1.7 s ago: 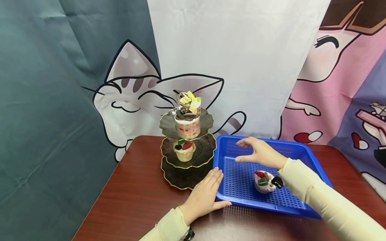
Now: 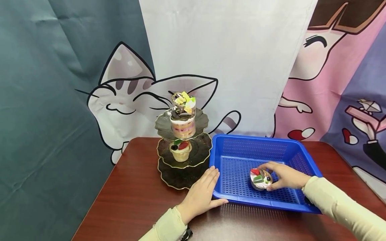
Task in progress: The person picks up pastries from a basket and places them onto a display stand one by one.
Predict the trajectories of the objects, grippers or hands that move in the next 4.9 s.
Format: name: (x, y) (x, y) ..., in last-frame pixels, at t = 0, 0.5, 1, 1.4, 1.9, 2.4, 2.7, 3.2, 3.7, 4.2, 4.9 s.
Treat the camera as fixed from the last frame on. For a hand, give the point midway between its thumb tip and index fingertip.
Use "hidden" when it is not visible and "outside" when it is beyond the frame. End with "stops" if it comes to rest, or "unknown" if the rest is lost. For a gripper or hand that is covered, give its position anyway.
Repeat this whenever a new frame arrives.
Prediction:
cupcake with white cream and fruit topping: (261, 179) (260, 178) (259, 177) (260, 177) (260, 175) (259, 170) (257, 164) (248, 155) (240, 146) (227, 141) (208, 137)
right hand: (261, 181) (261, 180) (260, 178) (261, 178) (262, 175) (262, 170) (260, 164) (250, 153) (242, 145) (231, 139) (210, 134)

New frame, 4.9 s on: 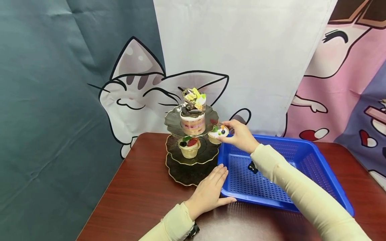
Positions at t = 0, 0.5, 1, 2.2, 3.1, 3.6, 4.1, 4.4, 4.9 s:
cupcake with white cream and fruit topping: (218, 135) (211, 138) (209, 138) stops
right hand: (219, 132) (213, 135) (210, 137) (209, 138) (210, 136) (215, 133) (223, 135) (229, 138) (241, 150)

